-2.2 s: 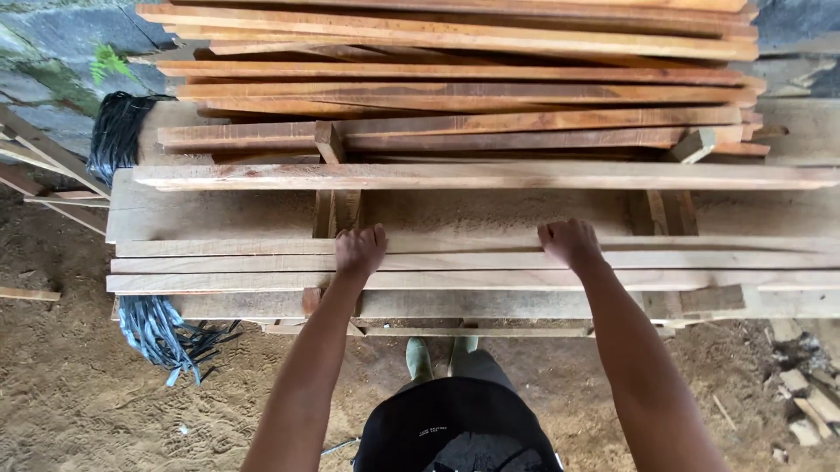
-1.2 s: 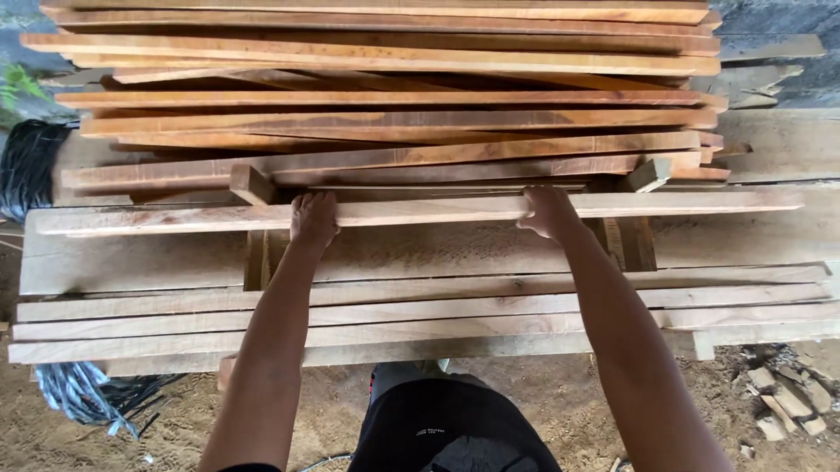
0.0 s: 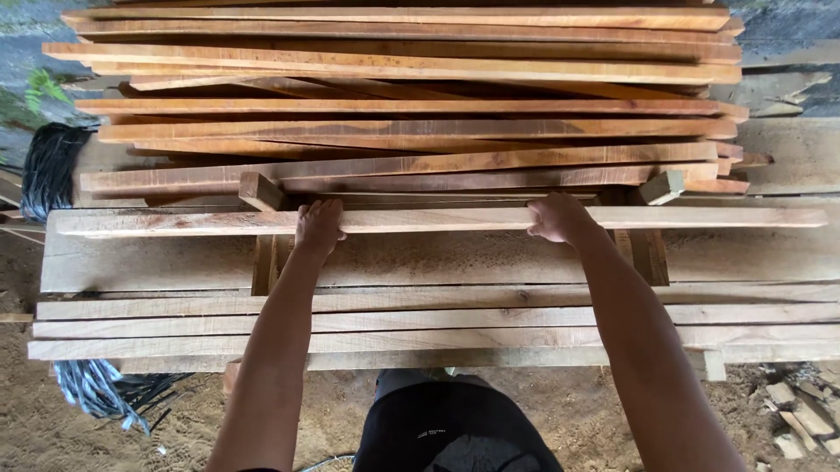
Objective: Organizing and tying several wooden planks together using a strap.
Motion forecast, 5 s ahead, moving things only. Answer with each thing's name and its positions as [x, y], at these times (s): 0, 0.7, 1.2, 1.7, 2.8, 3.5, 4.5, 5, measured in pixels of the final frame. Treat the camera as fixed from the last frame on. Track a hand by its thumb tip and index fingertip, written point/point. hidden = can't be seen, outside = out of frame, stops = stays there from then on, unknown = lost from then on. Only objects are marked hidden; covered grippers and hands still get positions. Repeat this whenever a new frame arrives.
long pale wooden plank: [440, 219] [444, 228] [440, 232] [441, 231] [442, 228] [436, 232] [444, 266] [440, 268]
left hand: [343, 236]/[338, 216] [344, 248]/[340, 228] [349, 249]/[341, 229] [355, 253]/[342, 229] [357, 217]/[344, 226] [355, 218]/[344, 228] [351, 255]/[342, 264] [351, 260]/[342, 265]
right hand: [533, 233]/[537, 221] [538, 243]/[544, 229] [533, 246]/[544, 231] [517, 226]/[531, 229] [523, 221]/[536, 221] [519, 225]/[534, 224] [521, 261]/[539, 262] [521, 273]/[537, 272]

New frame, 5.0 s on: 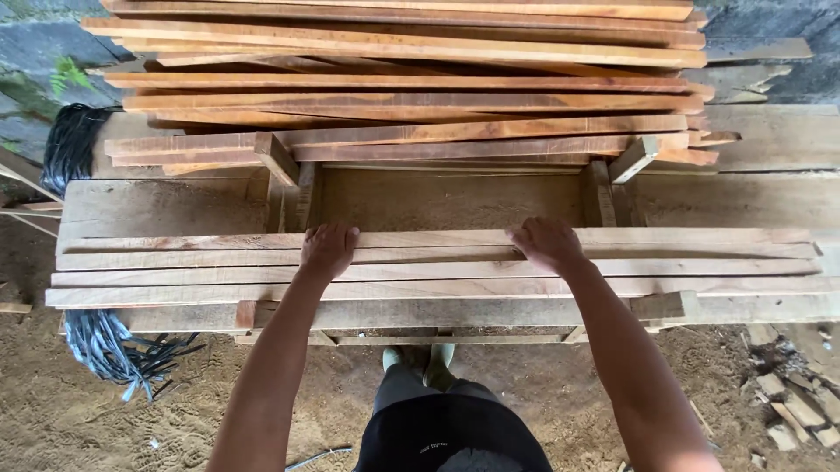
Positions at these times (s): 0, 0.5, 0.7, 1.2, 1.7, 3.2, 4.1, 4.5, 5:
left hand: [354, 231]/[345, 239] [425, 235]/[412, 244] [437, 230]/[431, 231] [430, 226]/[423, 233] [423, 223]/[406, 232] [345, 232]/[337, 220] [432, 234]/[413, 225] [486, 234]/[467, 222] [489, 234]/[468, 229]
right hand: [513, 239]/[528, 240] [468, 243]/[483, 243] [461, 237]/[475, 232] [507, 241]/[530, 238] [515, 238]/[534, 233] [516, 236]/[530, 214] [508, 228]/[521, 231] [558, 237]/[567, 225] [683, 229]/[696, 232]

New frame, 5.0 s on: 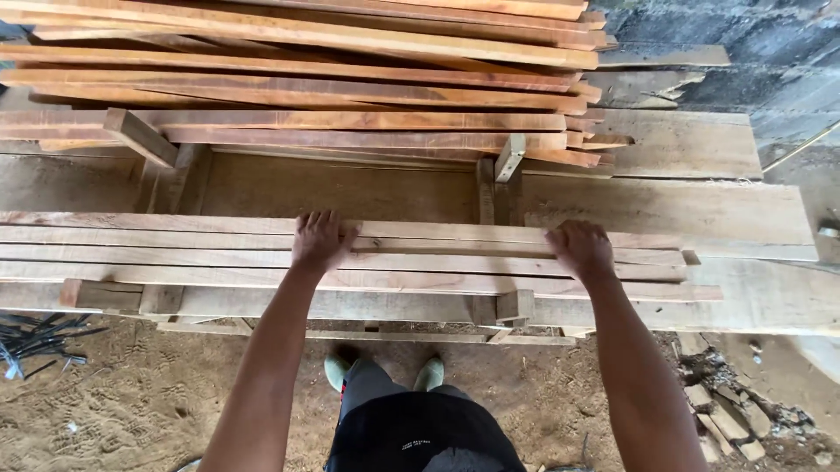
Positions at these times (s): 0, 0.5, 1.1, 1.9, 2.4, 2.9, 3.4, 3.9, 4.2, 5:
long pale wooden plank: [308, 227] [306, 230] [303, 230] [315, 231] [307, 230] [303, 233] [312, 228] [301, 235] [288, 231] [250, 238]
left hand: [355, 230]/[337, 224] [357, 226]/[337, 225] [355, 227]/[338, 228] [355, 228]/[348, 229] [219, 210]/[212, 228] [215, 213]/[208, 227] [218, 212]/[212, 227] [225, 234]/[220, 231] [163, 228]/[166, 227] [66, 224]/[59, 227]
right hand: [549, 234]/[565, 238] [544, 239]/[563, 241] [548, 239]/[564, 242] [381, 241]/[405, 230] [382, 234]/[401, 240] [383, 232]/[404, 237] [384, 224]/[408, 234] [262, 240]/[296, 239] [202, 235]/[233, 230] [196, 239]/[229, 232]

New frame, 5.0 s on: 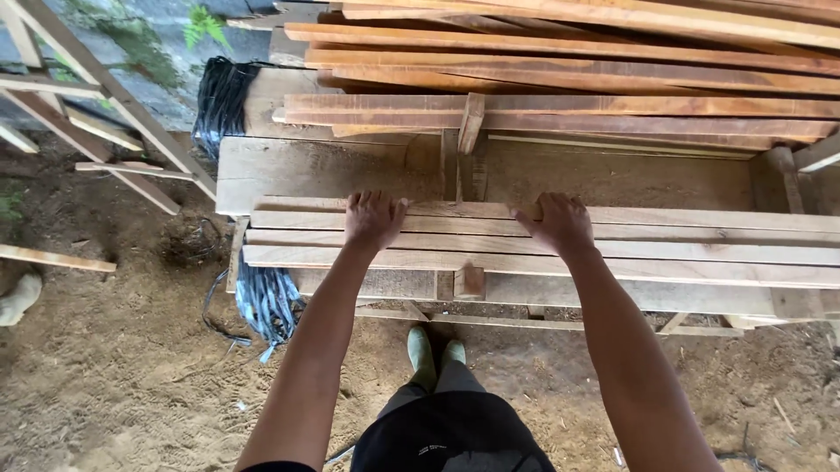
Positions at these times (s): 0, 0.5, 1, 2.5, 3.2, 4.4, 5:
black plastic strap: hidden hidden hidden hidden hidden [234, 227] [315, 255]
left hand: [402, 203]/[388, 207] [401, 223]/[391, 191] [404, 233]/[390, 200] [262, 219]/[258, 199] [261, 220]/[256, 201] [218, 212]/[221, 215] [338, 211]/[334, 208]
right hand: [518, 219]/[543, 212] [513, 218]/[531, 199] [508, 236]/[518, 197] [458, 241]/[471, 204] [376, 257]/[398, 207] [370, 256]/[397, 205] [399, 224]/[395, 216]

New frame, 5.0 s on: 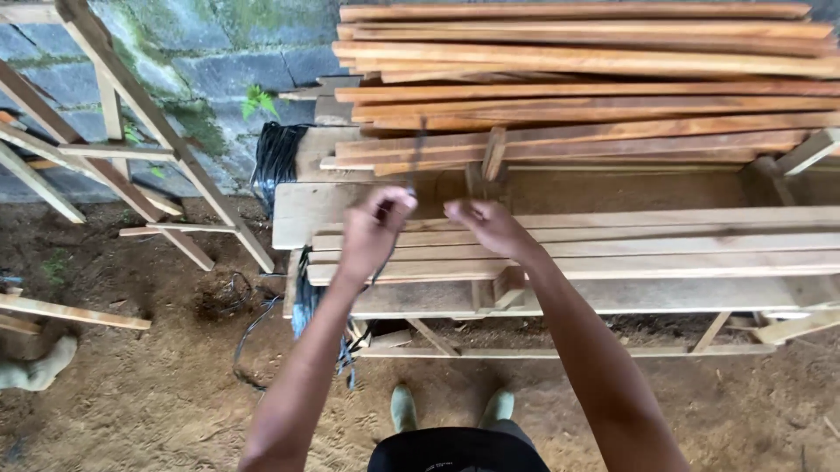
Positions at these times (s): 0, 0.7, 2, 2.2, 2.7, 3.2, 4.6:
black plastic strap: [394, 236] [614, 189] [555, 120] [544, 116] [563, 113] [590, 111] [649, 133]
left hand: [412, 197]/[409, 195] [613, 173]/[615, 158] [462, 91]/[471, 92] [444, 90]/[453, 92] [444, 89]/[453, 98] [461, 93]/[470, 96] [591, 131]/[590, 134]
right hand: [456, 213]/[449, 210] [609, 174]/[597, 194] [671, 158]/[664, 156] [675, 151]/[672, 146] [693, 140]/[690, 142] [727, 125]/[724, 127] [674, 139]/[668, 135]

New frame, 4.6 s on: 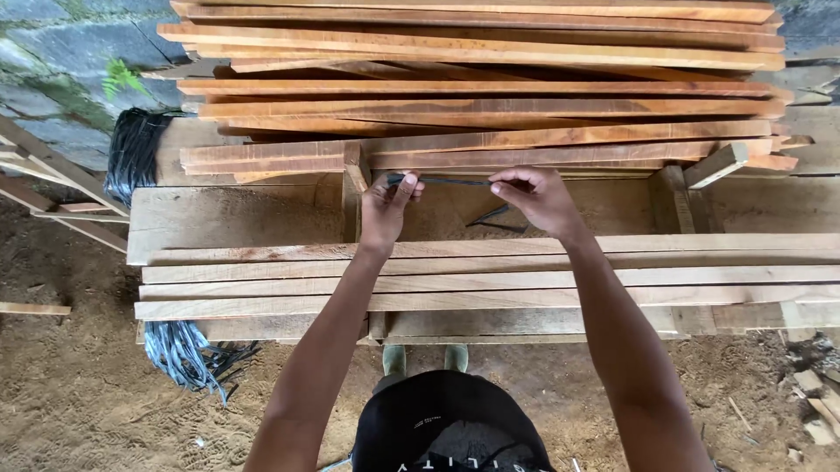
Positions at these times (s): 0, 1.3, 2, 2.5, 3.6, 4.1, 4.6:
black plastic strap: [472, 182] [471, 236] [460, 217] [443, 231] [460, 284] [361, 292] [375, 289]
left hand: [411, 177]/[416, 178] [422, 342]/[432, 340] [415, 327]/[415, 318] [429, 327]/[434, 339] [367, 279]/[380, 296] [316, 253]/[327, 264] [369, 271]/[372, 261]
right hand: [495, 192]/[491, 187] [476, 226]/[470, 227] [448, 250]/[444, 247] [462, 236]/[470, 237] [440, 262]/[440, 261] [427, 254]/[429, 250] [411, 255]/[413, 245]

